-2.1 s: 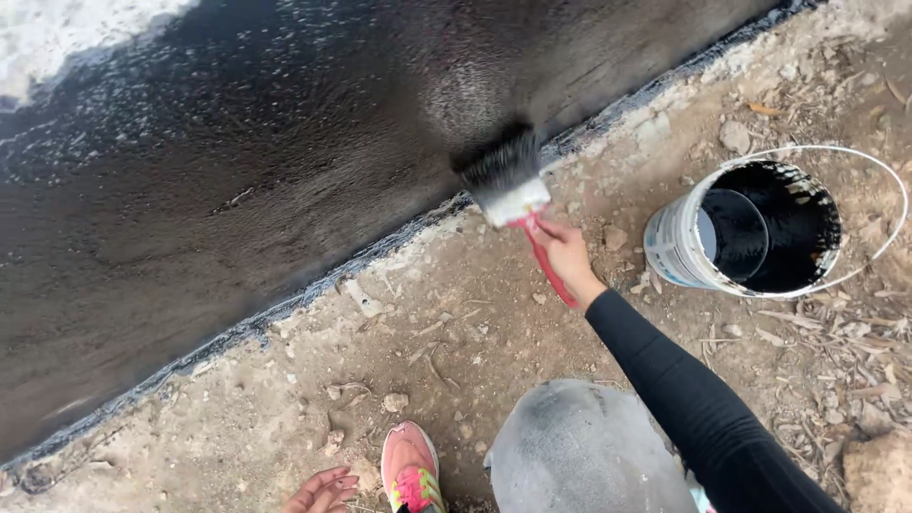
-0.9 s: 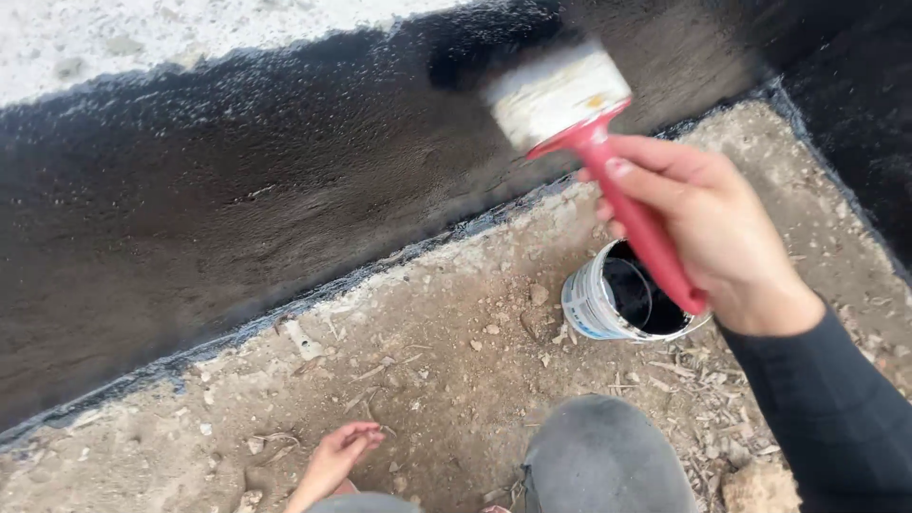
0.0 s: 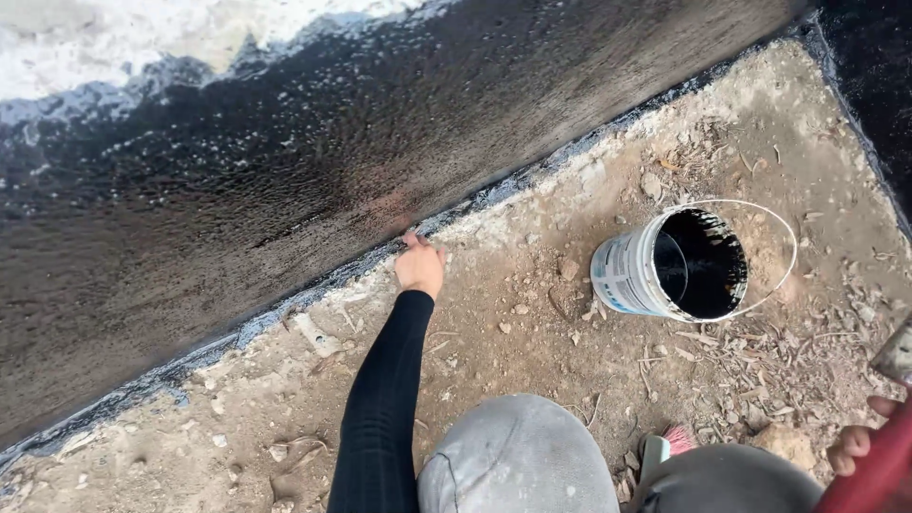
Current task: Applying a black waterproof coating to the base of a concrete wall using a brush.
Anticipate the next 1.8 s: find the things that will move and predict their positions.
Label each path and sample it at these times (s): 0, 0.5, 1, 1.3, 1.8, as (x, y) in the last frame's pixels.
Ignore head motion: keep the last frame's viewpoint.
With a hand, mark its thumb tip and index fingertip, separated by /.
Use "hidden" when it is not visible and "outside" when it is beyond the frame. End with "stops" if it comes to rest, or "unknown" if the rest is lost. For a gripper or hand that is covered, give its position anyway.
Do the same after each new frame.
wide paintbrush with red handle: (891, 399) (881, 347) (888, 347) (888, 346) (871, 338)
left hand: (443, 253)/(418, 246) (410, 236)/(398, 236) (407, 237)/(395, 237) (414, 234)/(409, 236) (433, 237)/(430, 236)
right hand: outside/(881, 399) outside/(861, 378) outside/(863, 385) outside/(863, 392) (901, 397)/(863, 381)

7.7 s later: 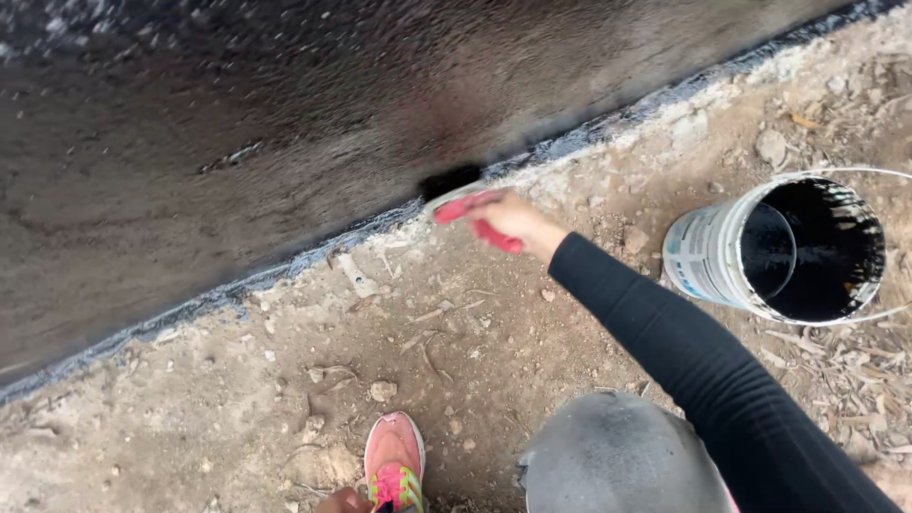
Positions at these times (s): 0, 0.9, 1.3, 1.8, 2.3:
wide paintbrush with red handle: (465, 207) (472, 202) (486, 206) (544, 146) (479, 193)
left hand: (372, 498)/(360, 501) (364, 496)/(354, 499) (375, 485)/(358, 487) (355, 459)/(340, 459) (351, 449)/(354, 448)
right hand: (480, 207)/(471, 207) (483, 206)/(477, 203) (494, 222)/(486, 216) (601, 235)/(572, 157) (518, 235)/(504, 194)

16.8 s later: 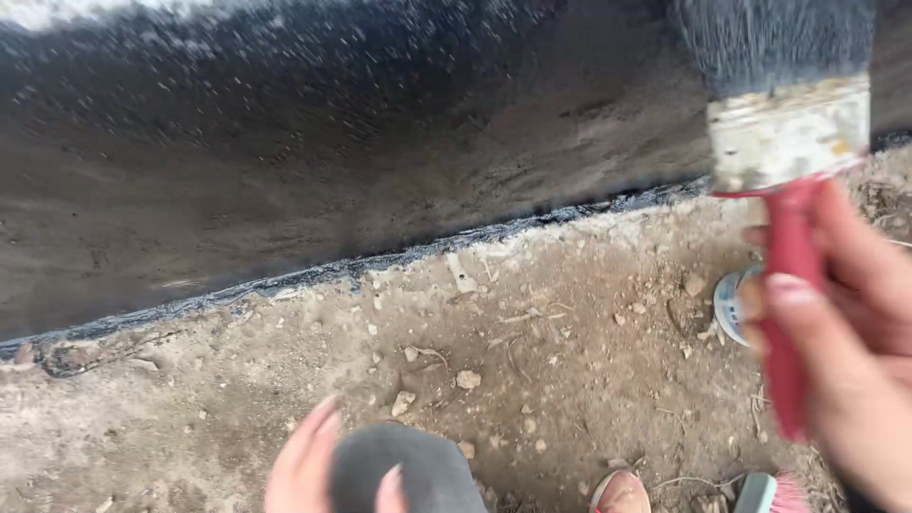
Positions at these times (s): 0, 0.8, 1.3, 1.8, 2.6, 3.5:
wide paintbrush with red handle: (789, 174) (499, 268) (493, 237) (514, 227) (822, 119) (548, 261)
left hand: (381, 455)/(313, 411) (598, 448)/(602, 425) unknown
right hand: (757, 281)/(777, 183) (510, 293)/(506, 270) (506, 254)/(499, 246) (524, 240)/(520, 226) (809, 234)/(795, 192) (566, 278)/(559, 257)

